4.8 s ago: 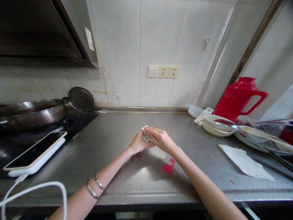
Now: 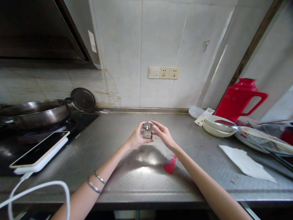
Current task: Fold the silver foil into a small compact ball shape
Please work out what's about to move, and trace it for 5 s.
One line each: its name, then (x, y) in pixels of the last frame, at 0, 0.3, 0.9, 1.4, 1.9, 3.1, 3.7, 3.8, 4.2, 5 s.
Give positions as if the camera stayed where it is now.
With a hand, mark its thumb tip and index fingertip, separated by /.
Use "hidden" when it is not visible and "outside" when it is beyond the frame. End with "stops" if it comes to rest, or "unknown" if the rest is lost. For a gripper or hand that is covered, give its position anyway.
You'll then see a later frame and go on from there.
small folded white tissue: (150, 123) (152, 124) (147, 126) (151, 119) (144, 124) (145, 124) (143, 128) (143, 128) (149, 121) (154, 119)
left hand: (154, 141)/(148, 124) (154, 142)/(149, 125) (153, 137)/(147, 125) (154, 139)/(146, 124) (153, 140)/(149, 125) (154, 137)/(150, 126) (153, 134)/(149, 129) stops
right hand: (152, 128)/(149, 121) (154, 125)/(151, 122) (154, 132)/(146, 126) (156, 124)/(151, 120) (148, 132)/(141, 129) (152, 130)/(143, 127) (152, 131)/(142, 129) (152, 131)/(143, 129) (156, 124)/(149, 120) (160, 122)/(154, 120)

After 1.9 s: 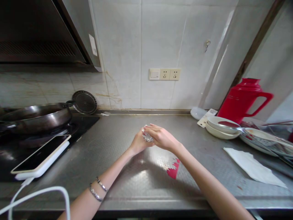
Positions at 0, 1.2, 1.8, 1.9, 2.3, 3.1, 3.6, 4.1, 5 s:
small folded white tissue: (146, 127) (147, 127) (145, 132) (145, 132) (151, 124) (156, 122) (149, 129) (145, 136) (152, 130)
left hand: (155, 143)/(151, 129) (156, 140)/(151, 129) (156, 137)/(151, 132) (156, 137)/(151, 132) (155, 135)/(149, 130) (154, 136)/(148, 131) (154, 140)/(148, 134) (153, 139)/(148, 133) (151, 129)/(152, 132)
right hand: (150, 136)/(143, 133) (154, 134)/(144, 131) (154, 135)/(144, 133) (154, 135)/(145, 133) (158, 128)/(151, 123) (163, 125)/(156, 123) (155, 136)/(146, 133) (153, 136)/(146, 137) (147, 142)/(148, 126)

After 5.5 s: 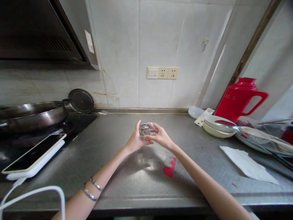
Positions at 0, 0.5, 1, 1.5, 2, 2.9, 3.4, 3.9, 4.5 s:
small shiny faceted glass cup: (145, 131) (147, 134) (147, 138) (148, 135) (146, 132) (144, 133) (147, 133) (144, 130) (143, 130)
small folded white tissue: (151, 126) (154, 125) (144, 130) (158, 122) (147, 127) (142, 131) (148, 127) (149, 128) (144, 133)
left hand: (153, 142)/(140, 119) (155, 145)/(148, 127) (155, 145)/(151, 130) (155, 145)/(149, 129) (152, 140)/(147, 128) (149, 140)/(146, 131) (155, 139)/(149, 131) (152, 135)/(148, 131) (151, 135)/(147, 131)
right hand: (144, 137)/(146, 126) (155, 122)/(152, 127) (150, 134)/(143, 132) (161, 120)/(156, 124) (154, 133)/(146, 129) (149, 139)/(140, 136) (154, 131)/(148, 127) (155, 131)/(149, 128) (149, 137)/(142, 135)

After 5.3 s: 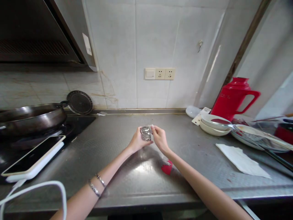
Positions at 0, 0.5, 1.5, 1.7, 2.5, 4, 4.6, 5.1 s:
small shiny faceted glass cup: (146, 133) (144, 132) (143, 131) (143, 131) (140, 133) (142, 132) (140, 134) (146, 139)
small folded white tissue: (152, 128) (147, 125) (141, 134) (139, 137) (145, 131) (139, 135) (144, 131) (144, 131)
left hand: (153, 143)/(145, 128) (147, 136)/(152, 133) unknown
right hand: (152, 126)/(148, 132) (149, 129)/(145, 125) (147, 143)/(137, 139) (146, 144)/(137, 142) (153, 136)/(143, 131) (146, 143)/(137, 141) (153, 136)/(143, 132) (151, 134)/(144, 132)

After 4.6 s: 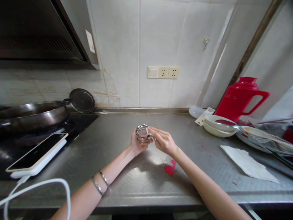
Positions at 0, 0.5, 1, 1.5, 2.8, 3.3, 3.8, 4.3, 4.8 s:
small shiny faceted glass cup: (143, 133) (149, 139) (149, 135) (147, 129) (146, 136) (145, 136) (145, 132) stops
small folded white tissue: (148, 131) (148, 130) (146, 131) (147, 131) (148, 130) (148, 130) (144, 135) (144, 135) (148, 132)
left hand: (139, 127)/(150, 134) (145, 129)/(154, 140) (145, 127)/(153, 134) (144, 128)/(147, 130) (143, 127)/(150, 138) (142, 126)/(150, 136) (140, 126)/(152, 133) (138, 124)/(149, 132) (139, 124)/(152, 130)
right hand: (157, 136)/(147, 132) (155, 134)/(147, 131) (155, 137)/(145, 134) (155, 137)/(145, 134) (154, 138)/(143, 134) (154, 139)/(144, 134) (153, 141)/(142, 137) (153, 142)/(143, 137) (154, 138)/(146, 135)

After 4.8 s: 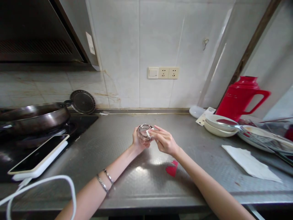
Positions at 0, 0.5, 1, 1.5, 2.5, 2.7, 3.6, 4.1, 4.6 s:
small shiny faceted glass cup: (145, 133) (149, 133) (151, 131) (156, 136) (153, 132) (153, 132) (153, 132) (147, 129) (152, 131)
small folded white tissue: (149, 133) (161, 123) (161, 131) hidden hidden hidden hidden hidden hidden
left hand: (140, 125)/(153, 130) (149, 127)/(152, 126) (157, 138)/(147, 123) (161, 143)/(153, 125) (158, 136)/(147, 123) (158, 138)/(147, 124) (158, 139)/(150, 128) (154, 134)/(144, 125) (157, 138)/(153, 127)
right hand: (156, 139)/(147, 136) (165, 121)/(160, 123) (160, 126)/(159, 130) (158, 127)/(154, 128) (160, 123)/(152, 124) (159, 121)/(151, 124) (159, 120)/(150, 126) (156, 123)/(149, 123) (163, 120)/(154, 124)

